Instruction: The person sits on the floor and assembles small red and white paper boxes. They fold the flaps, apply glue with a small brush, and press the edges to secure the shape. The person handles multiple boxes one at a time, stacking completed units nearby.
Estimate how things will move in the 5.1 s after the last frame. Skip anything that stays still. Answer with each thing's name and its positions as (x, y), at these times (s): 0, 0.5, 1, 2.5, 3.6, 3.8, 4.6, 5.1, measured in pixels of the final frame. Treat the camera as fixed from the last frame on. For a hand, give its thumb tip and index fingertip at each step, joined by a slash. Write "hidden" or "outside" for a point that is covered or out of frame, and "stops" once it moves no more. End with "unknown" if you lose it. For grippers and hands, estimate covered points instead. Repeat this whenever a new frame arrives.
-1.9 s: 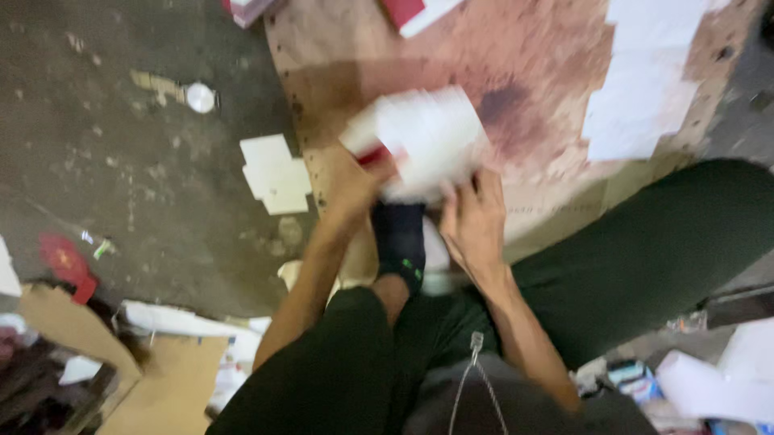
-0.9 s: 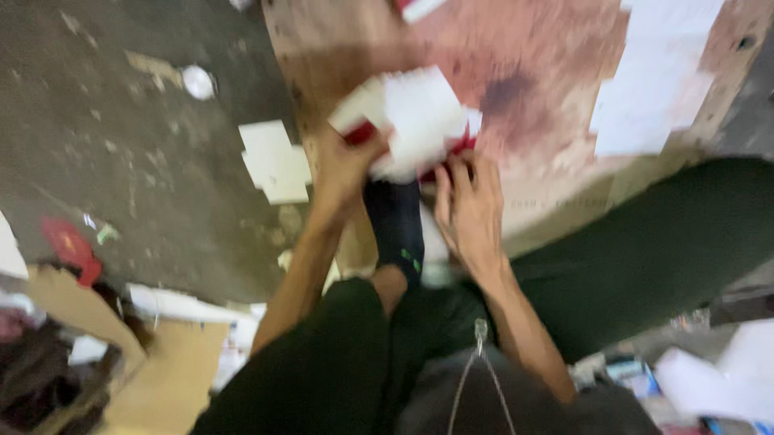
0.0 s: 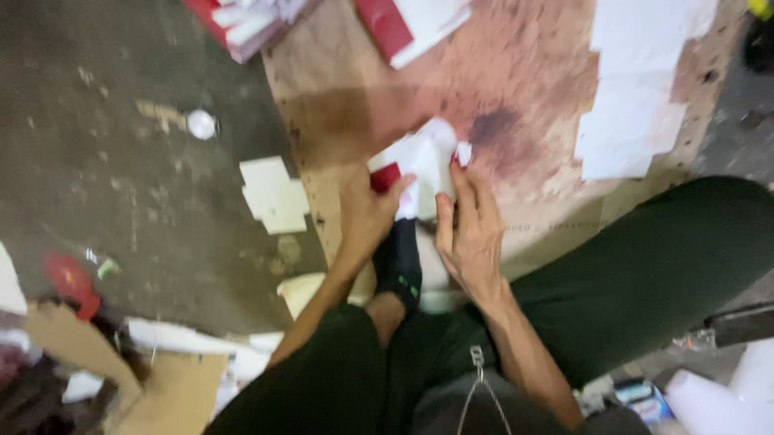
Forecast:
bunch of flat red and white box blanks: (414, 166) (377, 151) (419, 179) (379, 150) (421, 187) (439, 182) hidden hidden
bunch of flat red and white box blanks: (412, 24) (412, 24) (412, 24) (412, 24) (412, 24) (412, 24) (412, 24) (409, 3)
left hand: (399, 158)/(374, 137) (389, 163)/(383, 148) (394, 172)/(376, 167) (391, 166)/(384, 156) (420, 187)/(408, 149) (416, 186)/(414, 154) (422, 196)/(417, 162) (429, 87)/(412, 70)
right hand: (442, 181)/(452, 153) (424, 214)/(448, 186) (444, 202)/(451, 179) (436, 202)/(448, 183) (429, 209)/(442, 184) (446, 190)/(463, 179) (416, 150)/(420, 122) (465, 19)/outside

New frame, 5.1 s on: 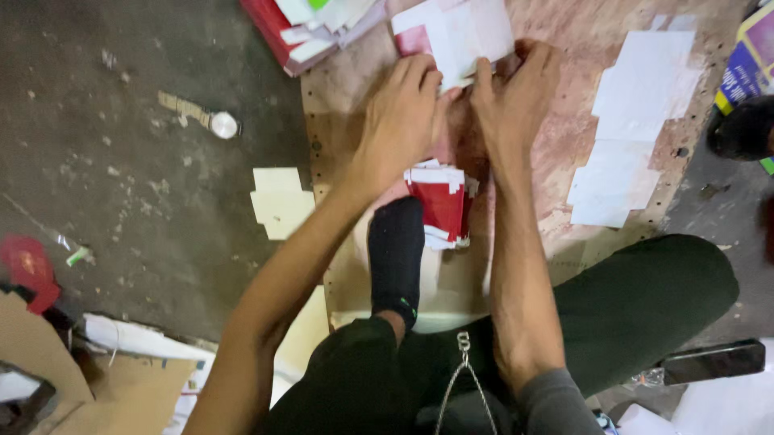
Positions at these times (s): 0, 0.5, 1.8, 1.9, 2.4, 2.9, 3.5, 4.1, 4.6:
bunch of flat red and white box blanks: (453, 36) (438, 155) (409, 187) (404, 170) (410, 182) (417, 179) (419, 201) (413, 183) (401, 180)
left hand: (454, 107)/(440, 92) (436, 164)/(436, 139) (388, 188)/(391, 162) (383, 191)/(382, 169) (399, 211)/(395, 189) (396, 191)/(385, 171) (402, 209)/(392, 197) (402, 195)/(391, 172) (409, 228)/(394, 209)
right hand: (486, 58)/(522, 43) (491, 181)/(501, 169) (452, 284)/(447, 254) (444, 241)/(455, 226) (449, 223)/(455, 207) (447, 216)/(457, 195) (450, 216)/(456, 194) (444, 213)/(456, 191) (441, 218)/(455, 198)

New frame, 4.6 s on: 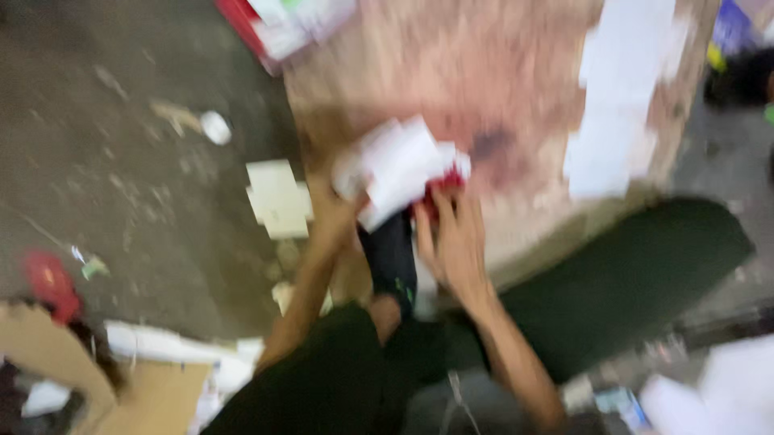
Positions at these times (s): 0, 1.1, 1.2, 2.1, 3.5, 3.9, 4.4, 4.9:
bunch of flat red and white box blanks: (389, 169) (403, 195) (389, 168) (405, 185) (383, 145) (404, 171) (401, 172) (407, 184)
left hand: (402, 218)/(388, 200) (404, 195)/(391, 171) (388, 192)/(377, 174) (384, 179)/(381, 154) (398, 210)/(381, 186) (401, 175)/(383, 152) (388, 175)/(363, 148) (396, 169)/(368, 143)
right hand: (429, 205)/(441, 184) (426, 190)/(443, 162) (424, 201)/(437, 181) (434, 201)/(444, 177) (433, 221)/(442, 197) (430, 191)/(437, 168) (425, 194)/(434, 168) (425, 195)/(435, 170)

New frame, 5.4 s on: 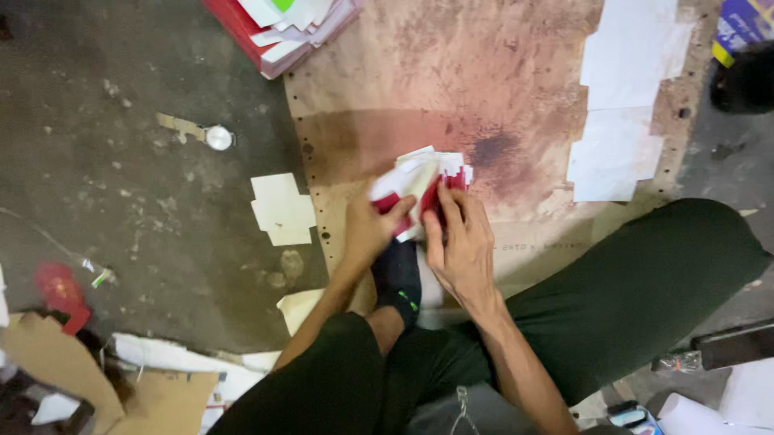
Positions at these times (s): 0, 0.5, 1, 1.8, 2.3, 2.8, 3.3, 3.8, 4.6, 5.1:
bunch of flat red and white box blanks: (406, 196) (409, 186) (399, 173) (382, 158) (417, 179) (423, 179) (408, 201) (419, 190) hidden hidden
stack of folded red and white boxes: (446, 176) (446, 176) (446, 176) (446, 176) (446, 176) (446, 176) (446, 176) (446, 176) (446, 176) (378, 200)
left hand: (404, 183)/(383, 158) (407, 189)/(392, 162) (395, 162)/(378, 150) (382, 176)/(378, 171) (399, 181)/(388, 179) (398, 182)/(392, 171) (410, 184)/(400, 165) (410, 190)/(396, 151) (425, 196)/(430, 168) (431, 213)/(430, 158)
right hand: (426, 200)/(438, 173) (426, 201)/(437, 174) (430, 201)/(437, 185) (427, 220)/(435, 198) (447, 211)/(458, 204) (434, 205)/(444, 187) (448, 187)/(450, 185) (436, 210)/(435, 194) (429, 198)/(445, 157) (455, 169)/(478, 128)

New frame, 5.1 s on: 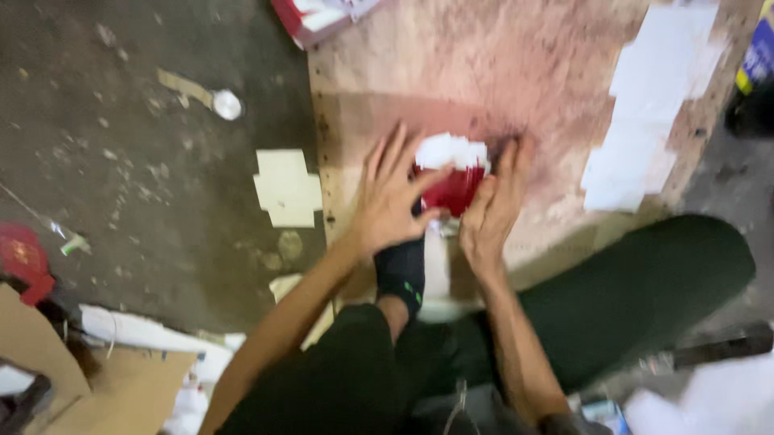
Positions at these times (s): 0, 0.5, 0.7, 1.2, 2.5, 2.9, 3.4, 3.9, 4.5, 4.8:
stack of folded red and white boxes: (450, 182) (448, 189) (449, 185) (441, 176) (465, 182) (453, 165) (440, 187) (441, 147) (434, 157) (442, 161)
left hand: (445, 199)/(454, 143) (438, 198)/(451, 121) (419, 146)/(404, 101) (434, 184)/(440, 173) (474, 217)/(465, 132) (447, 199)/(451, 150) (433, 195)/(434, 158) (442, 197)/(396, 102) (414, 134)/(422, 114) (417, 176)/(410, 145)
right hand: (480, 156)/(506, 116) (446, 208)/(464, 167) (444, 193)/(481, 141) (462, 175)/(471, 167) (520, 239)/(514, 152) (458, 232)/(493, 168) (494, 143)/(504, 112) (502, 195)/(524, 116) (417, 187)/(478, 125) (446, 198)/(478, 153)

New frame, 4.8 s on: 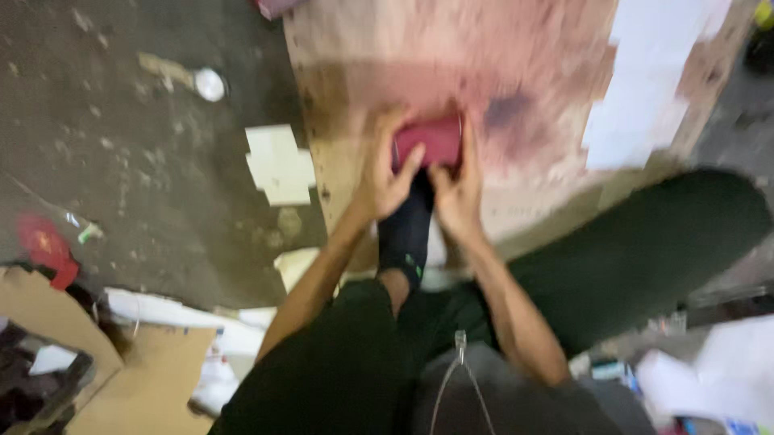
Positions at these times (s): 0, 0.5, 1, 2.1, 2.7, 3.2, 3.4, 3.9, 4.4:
stack of folded red and white boxes: (428, 143) (400, 142) (418, 165) (412, 158) (421, 159) (425, 149) (439, 153) (434, 144) (457, 65)
left hand: (403, 159)/(394, 128) (401, 160)/(405, 143) (396, 162)/(397, 155) (395, 162)/(405, 132) (418, 151)/(423, 126) (418, 156)/(424, 133) (420, 155)/(426, 135) (415, 144)/(415, 116) (399, 115)/(419, 75)
right hand: (434, 179)/(463, 131) (417, 186)/(429, 143) (420, 197)/(465, 152) (425, 177)/(452, 115) (438, 150)/(450, 116) (434, 143)/(443, 111) (430, 150)/(442, 119) (474, 123)/(489, 88) (490, 69)/(519, 19)

